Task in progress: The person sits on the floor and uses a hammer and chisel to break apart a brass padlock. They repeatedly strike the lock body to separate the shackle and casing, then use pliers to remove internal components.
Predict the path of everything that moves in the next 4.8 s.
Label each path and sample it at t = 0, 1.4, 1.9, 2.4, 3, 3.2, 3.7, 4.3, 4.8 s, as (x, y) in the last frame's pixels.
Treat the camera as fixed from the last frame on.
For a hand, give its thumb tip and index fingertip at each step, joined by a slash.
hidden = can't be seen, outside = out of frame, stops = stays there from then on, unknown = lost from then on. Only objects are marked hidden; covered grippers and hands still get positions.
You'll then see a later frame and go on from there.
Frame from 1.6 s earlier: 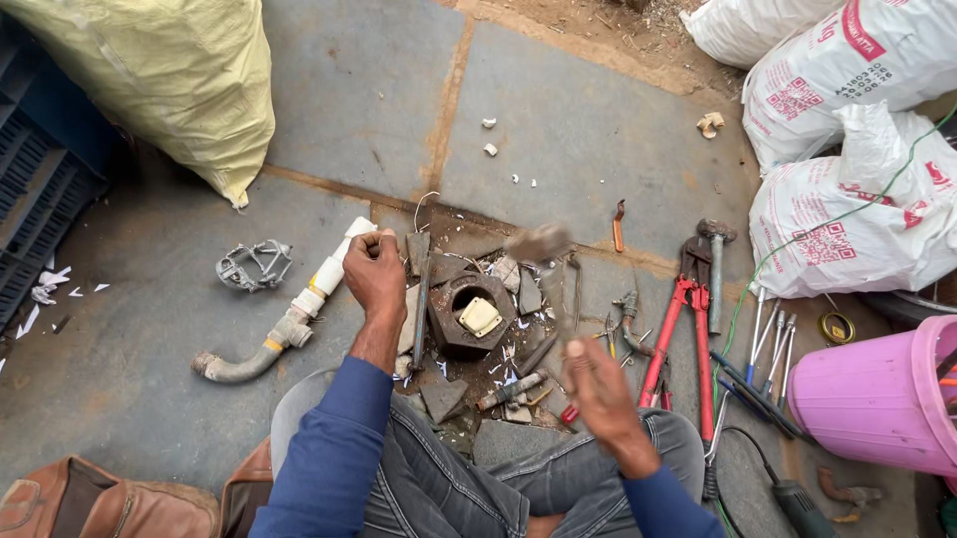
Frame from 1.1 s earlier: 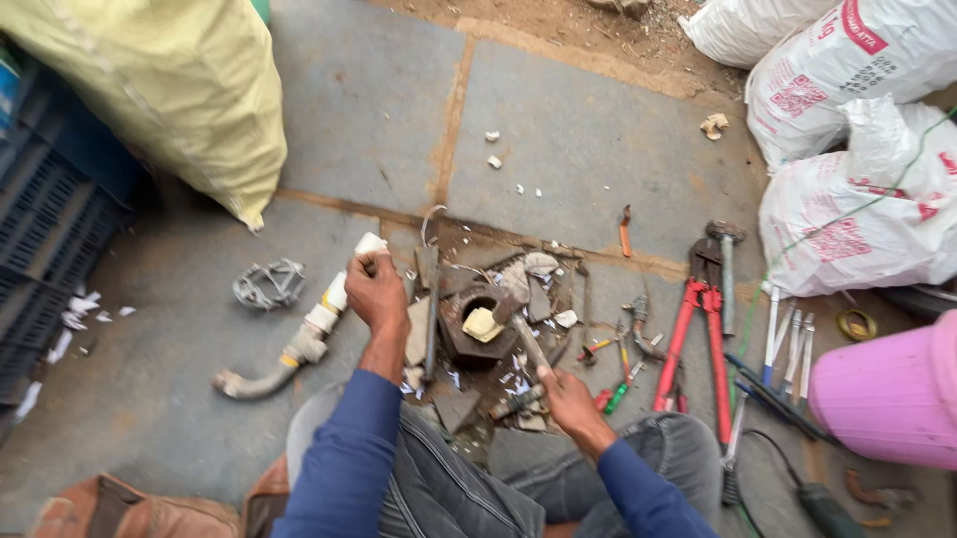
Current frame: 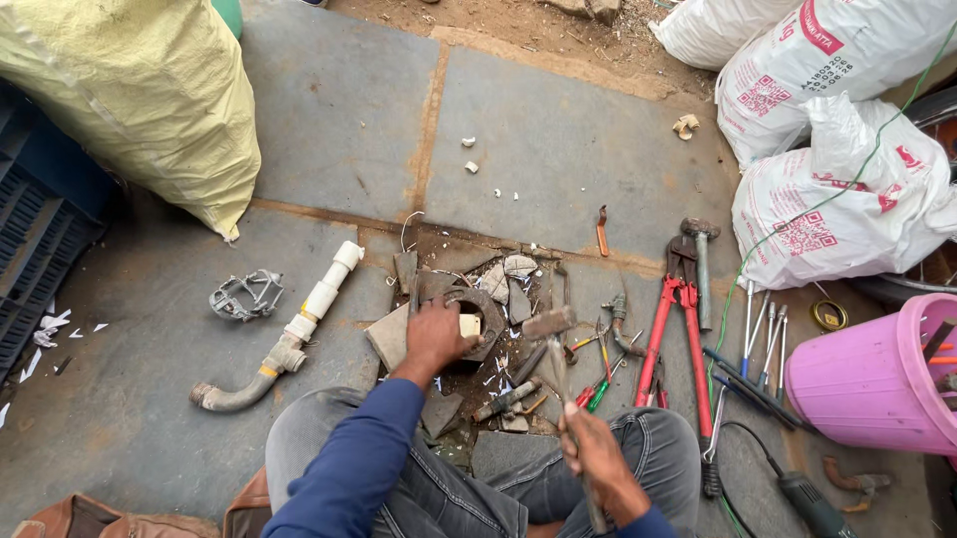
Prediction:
hammer with a rusty head and long worn handle: (562, 381) (561, 371) (513, 361) (657, 263) (550, 388) (578, 437) (588, 439) (570, 439) (610, 484)
cream square lock casing: (468, 324) (479, 328) (474, 330) (474, 330) (474, 330) (486, 328) (495, 326) (521, 315) (557, 349)
square brass lock plate with cylinder: hidden hidden hidden hidden hidden hidden hidden (525, 312) (567, 379)
left hand: (480, 342)/(450, 308) (488, 340)/(458, 309) (383, 248)/(384, 250) (382, 252)/(385, 252) (433, 274)/(426, 265) (486, 334)/(468, 305) (492, 338)/(490, 310) (506, 288)/(524, 303) (546, 355)/(568, 347)
right hand: (573, 409)/(563, 431) (571, 405)/(560, 432) (515, 381)/(529, 391) (659, 314)/(631, 339) (558, 407)/(553, 428) (583, 452)/(579, 478) (582, 449)/(585, 475) (558, 464)/(563, 479) (583, 425)/(594, 401)

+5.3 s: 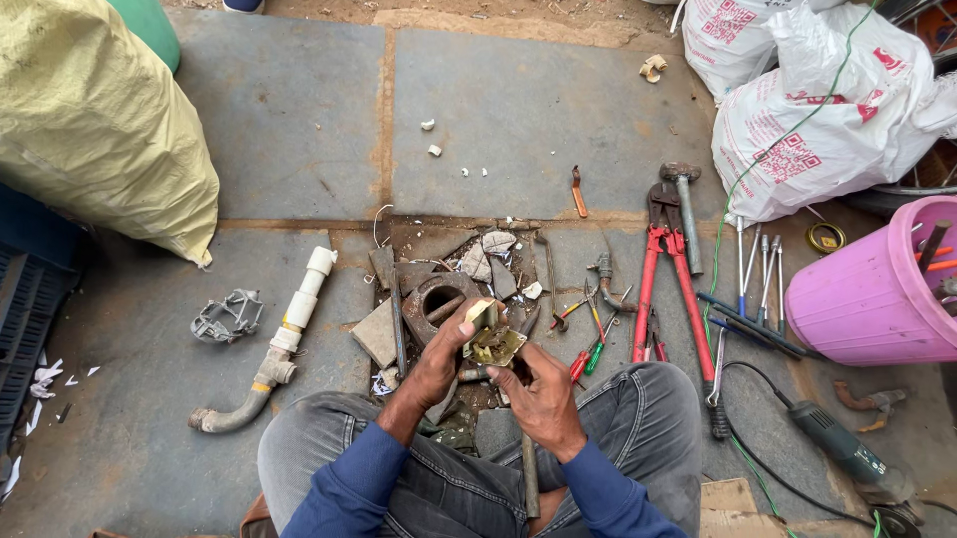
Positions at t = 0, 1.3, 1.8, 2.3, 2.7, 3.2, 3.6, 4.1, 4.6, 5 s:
cream square lock casing: (480, 314) (474, 321) (472, 317) (454, 305) (454, 304) (476, 324) (480, 333) stops
square brass lock plate with cylinder: (495, 345) (523, 355) (544, 333) (555, 351) (555, 367) hidden hidden hidden (560, 375) (560, 375)
flat brass-tipped lock bolt: hidden hidden hidden (453, 306) (453, 305) (476, 320) (481, 333) (502, 323) (522, 317) (531, 326)
left hand: (469, 323)/(502, 309) (469, 357)/(494, 303) (464, 337)/(488, 296) (416, 285)/(466, 276) (418, 280)/(471, 280) (451, 292)/(491, 312) (461, 298)/(496, 318) (475, 306)/(507, 332) (459, 297)/(509, 312) (462, 298)/(514, 308)
right hand: (488, 368)/(496, 351) (516, 369)/(526, 350) (545, 350)/(545, 336) (559, 359)/(571, 352) (562, 363)/(575, 357) (483, 310)/(480, 288) (482, 323)/(484, 300) (493, 331)/(499, 311) (548, 311)/(542, 304) (559, 319)/(552, 314)

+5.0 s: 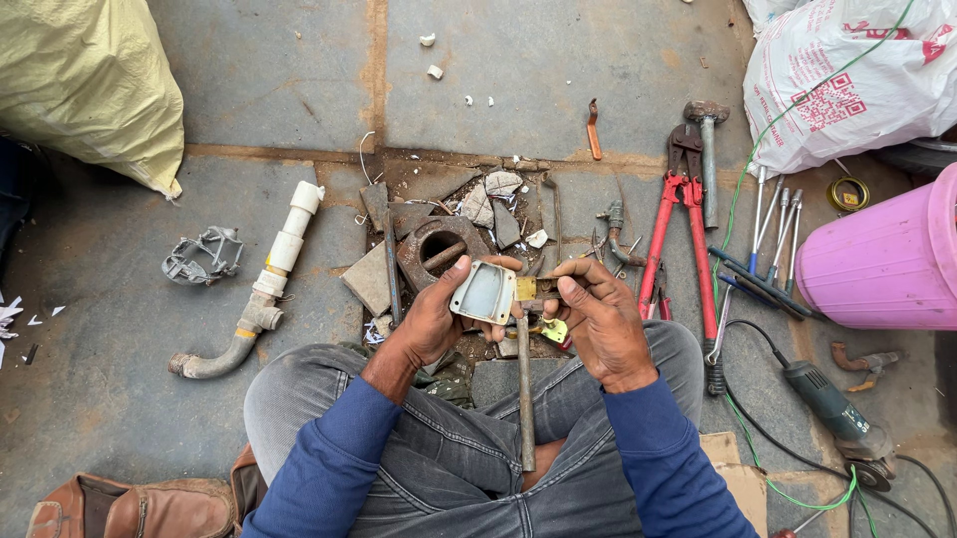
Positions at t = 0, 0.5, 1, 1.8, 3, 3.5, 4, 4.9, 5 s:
cream square lock casing: (483, 291) (482, 291) (498, 283) (501, 304) (573, 109) stops
flat brass-tipped lock bolt: (535, 287) (541, 293) (549, 298) (516, 284) hidden hidden hidden (518, 272) (517, 265)
left hand: (460, 253)/(517, 266) (458, 252)/(512, 264) (485, 271)/(495, 260) (505, 294)/(510, 305) unknown
right hand: (566, 282)/(559, 275) (574, 285)/(566, 278) (586, 292)/(576, 285) (530, 283)/(517, 280) (589, 224)/(599, 215) (710, 187)/(714, 183) (809, 179)/(799, 150) (534, 275)/(535, 262) (537, 269)/(538, 264)

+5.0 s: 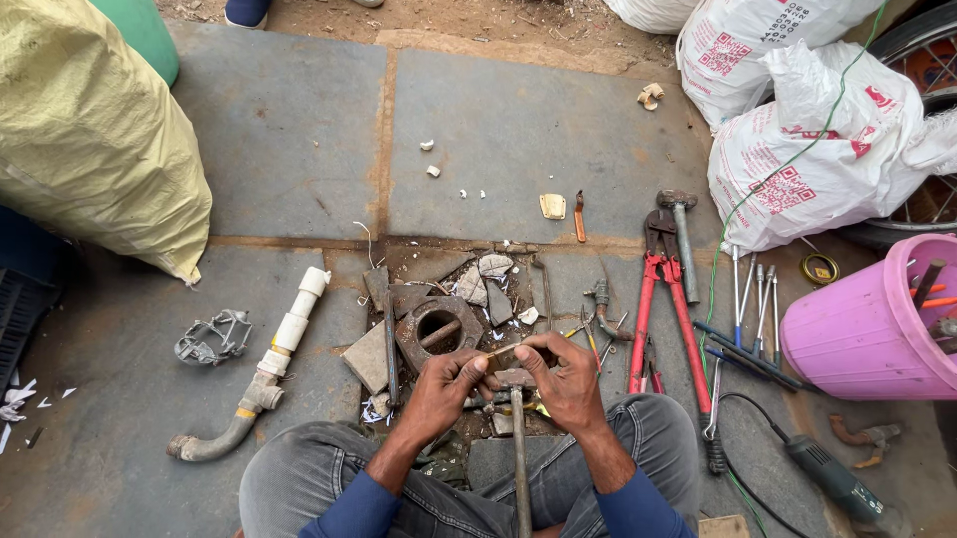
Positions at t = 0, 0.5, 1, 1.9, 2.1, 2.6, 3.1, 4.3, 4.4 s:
flat brass-tipped lock bolt: (502, 350) (506, 354) (507, 362) (499, 358) (498, 356) (487, 354) (483, 357) (532, 343) (553, 341)
left hand: (486, 361)/(496, 366) (489, 365)/(499, 349) (495, 379)/(494, 339) (481, 356)/(489, 355) (459, 351)/(464, 336) (382, 336)/(376, 322) (398, 362)/(385, 353) (425, 353)/(417, 356) (442, 362)/(431, 363)
right hand: (519, 353)/(521, 349) (527, 364)/(524, 351) (532, 375)/(530, 350) (516, 367)/(517, 342) (509, 366)/(509, 342) (489, 363)/(491, 344) (491, 368)/(496, 349) (540, 355)/(542, 360) (561, 352)/(560, 360)

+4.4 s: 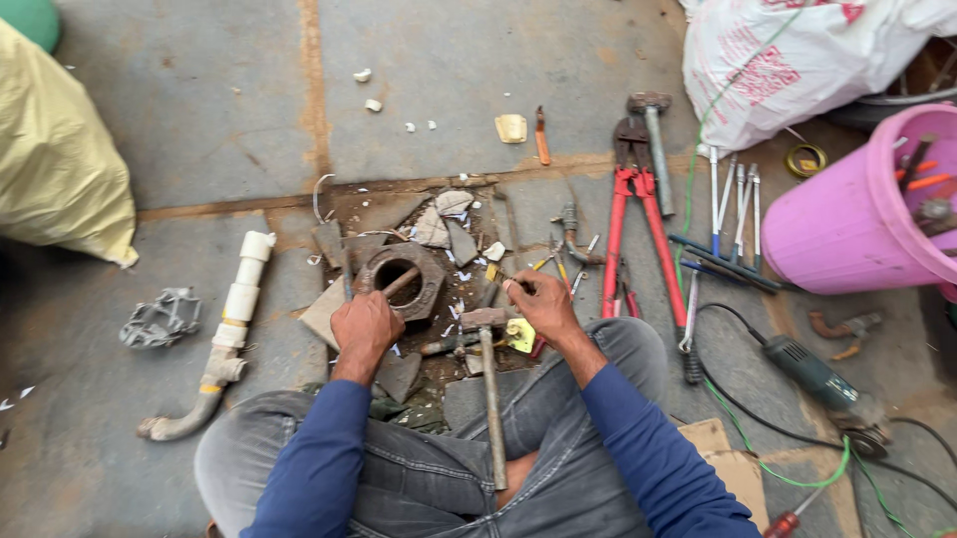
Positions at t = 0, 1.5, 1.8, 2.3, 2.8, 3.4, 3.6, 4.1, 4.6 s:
flat brass-tipped lock bolt: (499, 275) (430, 299) (405, 296) (403, 293) (376, 291) (394, 313) (407, 320) (431, 291) (381, 259)
red-handled pliers: (625, 296) (625, 296) (629, 281) (587, 265) (451, 376) (470, 361) (465, 364) (462, 346) (384, 312)
long dark steel chisel: (348, 284) (343, 304) stops
left hand: (391, 310)/(381, 313) (428, 309)/(432, 305) (399, 300)/(416, 294) (402, 318)/(401, 270) (376, 303)/(376, 265) (387, 316)/(402, 294) (395, 325)/(414, 301) (386, 302)/(402, 300) (394, 313)/(402, 328)
right hand: (508, 285)/(510, 293) (627, 330)/(634, 322) (635, 291)/(649, 285) (582, 327)/(576, 290) (461, 432)/(428, 366) (494, 406)/(475, 366) (491, 407)/(475, 367) (456, 378)/(457, 368) (387, 389)/(403, 344)

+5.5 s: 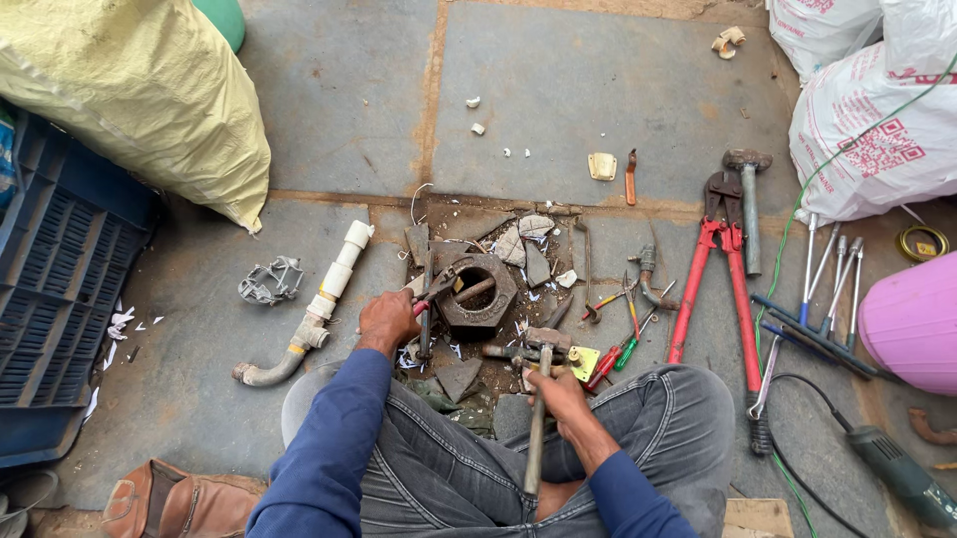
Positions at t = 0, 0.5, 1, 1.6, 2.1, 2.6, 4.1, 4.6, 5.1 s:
hammer with a rusty head and long worn handle: (538, 408) (542, 400) (529, 373) (545, 376) (533, 388) (525, 392) (513, 404) (524, 394) (519, 395)
flat brass-tipped lock bolt: (456, 281) (467, 284) (473, 296) (486, 310) (488, 326) (487, 326) hidden hidden hidden
red-handled pliers: (423, 303) (429, 305) (434, 311) (448, 323) (452, 332) stops
left hand: (424, 312)/(406, 304) (431, 312)/(407, 301) (435, 316)/(408, 306) (445, 333)/(433, 319) (453, 336)/(437, 325) (454, 334)/(435, 325) (439, 345)/(431, 336) stops
right hand: (527, 373)/(533, 380) (524, 378)/(528, 383) (510, 362)/(524, 325) (527, 360)/(543, 322) (517, 376)/(528, 337) (514, 377)/(525, 342) (508, 380)/(523, 348) (514, 377)/(529, 353) (512, 373)/(531, 350)

